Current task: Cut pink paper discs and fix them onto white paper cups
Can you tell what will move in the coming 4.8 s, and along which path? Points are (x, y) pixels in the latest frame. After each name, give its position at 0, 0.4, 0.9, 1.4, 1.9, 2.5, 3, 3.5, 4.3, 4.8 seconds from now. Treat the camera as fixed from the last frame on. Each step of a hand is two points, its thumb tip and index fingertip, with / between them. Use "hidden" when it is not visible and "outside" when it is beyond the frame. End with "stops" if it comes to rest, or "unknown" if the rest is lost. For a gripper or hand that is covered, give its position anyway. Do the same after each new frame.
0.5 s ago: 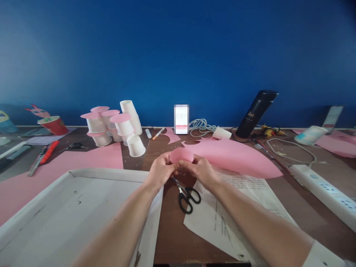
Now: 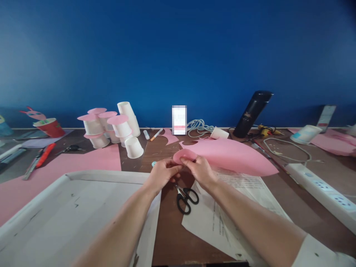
pink paper disc: (184, 156) (177, 153) (181, 157) (179, 154) (177, 155) (177, 155) (178, 156) stops
left hand: (185, 166)/(183, 164) (181, 163)/(180, 165) (183, 164)/(181, 165) (180, 160)/(180, 162) (178, 159)/(177, 165) (178, 160)/(177, 164) (179, 161)/(179, 162) (182, 165)/(179, 161) (181, 164)/(178, 160) (168, 159)/(171, 156)
right hand: (180, 158)/(180, 161) (183, 153)/(186, 164) (178, 160)/(177, 160) (179, 158)/(185, 159) (179, 161)/(182, 159) (178, 162)/(182, 160) (180, 162)/(183, 162) (180, 160)/(182, 159) (179, 159)/(178, 163) (193, 147)/(183, 154)

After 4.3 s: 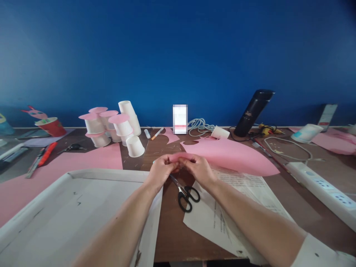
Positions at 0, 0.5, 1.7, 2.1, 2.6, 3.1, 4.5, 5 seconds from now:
pink paper disc: (180, 156) (179, 157) (179, 164) (179, 162) (180, 162) (164, 142) (179, 171) (178, 171)
left hand: (183, 162)/(179, 159) (170, 157)/(172, 154) (178, 156)/(170, 164) (179, 157)/(170, 163) (174, 155)/(177, 158) (157, 145)/(156, 145) (181, 162)/(179, 162) (180, 163)/(179, 164)
right hand: (180, 158)/(180, 162) (194, 146)/(184, 153) (182, 164)/(179, 150) (183, 162)/(180, 150) (185, 160)/(182, 149) (187, 154)/(186, 149) (182, 163)/(178, 155) (181, 165)/(177, 156)

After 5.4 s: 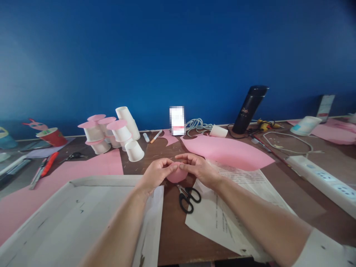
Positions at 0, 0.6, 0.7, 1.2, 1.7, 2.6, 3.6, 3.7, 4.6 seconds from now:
pink paper disc: (177, 174) (179, 174) (179, 174) (178, 174) (179, 171) (174, 168) (177, 169) (177, 170) (120, 145)
left hand: (179, 164)/(177, 168) (180, 164)/(177, 169) (180, 164)/(177, 169) (180, 165)/(176, 170) (180, 165)/(176, 170) (172, 157)/(173, 161) (174, 157)/(175, 164) (175, 160)/(172, 166) (119, 145)/(117, 141)
right hand: (179, 165)/(175, 157) (180, 164)/(177, 156) (180, 164)/(177, 156) (181, 165)/(177, 157) (184, 160)/(179, 156) (178, 170)/(174, 160) (183, 165)/(178, 155) (183, 165)/(178, 156) (185, 155)/(184, 162)

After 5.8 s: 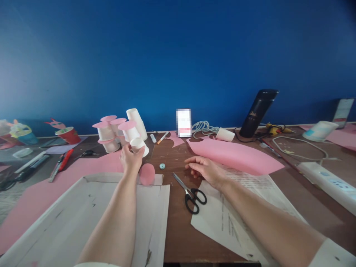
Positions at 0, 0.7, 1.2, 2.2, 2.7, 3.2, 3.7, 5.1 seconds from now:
white paper cup: (139, 148) (184, 162) (184, 163) stops
small teal tape roll: (162, 166) hidden hidden hidden (162, 166) (183, 159) (189, 161) (188, 167)
left hand: (145, 147)/(133, 145) (187, 169)/(184, 156) (187, 169)/(184, 157) (169, 153)/(166, 147) (165, 167)/(161, 165) (184, 163)/(185, 156) (187, 166)/(191, 158) (188, 170)/(192, 165)
right hand: (189, 165)/(186, 163) (191, 159)/(189, 154) (192, 159)/(188, 154) (195, 156)/(191, 154) (194, 157)/(190, 155) (197, 154)/(193, 152) (189, 160)/(187, 157) (189, 166)/(191, 171)

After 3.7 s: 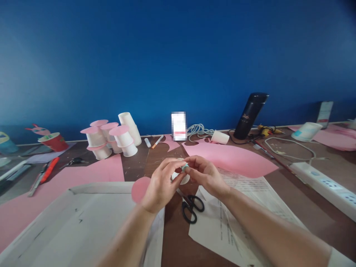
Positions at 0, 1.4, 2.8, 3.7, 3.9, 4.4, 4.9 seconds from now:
small teal tape roll: (185, 168) (185, 174) (178, 171) (183, 167) (182, 167) (183, 170) (175, 164)
left hand: (183, 172)/(187, 163) (184, 176)/(189, 171) (180, 173)/(179, 169) (182, 172)/(183, 164) (181, 172)/(184, 163) (185, 175)/(186, 167) (177, 166)/(176, 162)
right hand: (185, 166)/(183, 162) (185, 172)/(187, 177) (191, 161)/(191, 164) (185, 166)/(184, 165) (184, 167)/(183, 167) (185, 168)/(184, 171) (189, 160)/(187, 160)

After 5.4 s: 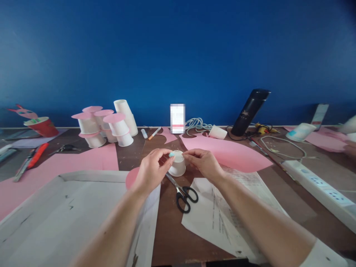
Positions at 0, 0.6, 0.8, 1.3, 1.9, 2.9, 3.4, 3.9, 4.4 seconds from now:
small teal tape roll: (172, 155) (171, 154) (171, 154) (171, 154) (170, 154) (172, 153) (179, 157) (180, 160) (180, 161)
left hand: (173, 157)/(173, 154) (173, 157)/(173, 154) (174, 157)/(173, 153) (173, 157)/(173, 153) (172, 157)/(171, 154) (173, 156)/(172, 151) (178, 162)/(180, 155) (180, 165)/(183, 157) (180, 165)/(182, 159)
right hand: (184, 155)/(183, 156) (189, 159)/(181, 158) (190, 160)/(181, 159) (189, 163)/(181, 161) (189, 162)/(180, 160) (189, 158)/(184, 152) (183, 159)/(176, 155) (183, 160)/(180, 161) (182, 161)/(179, 162)

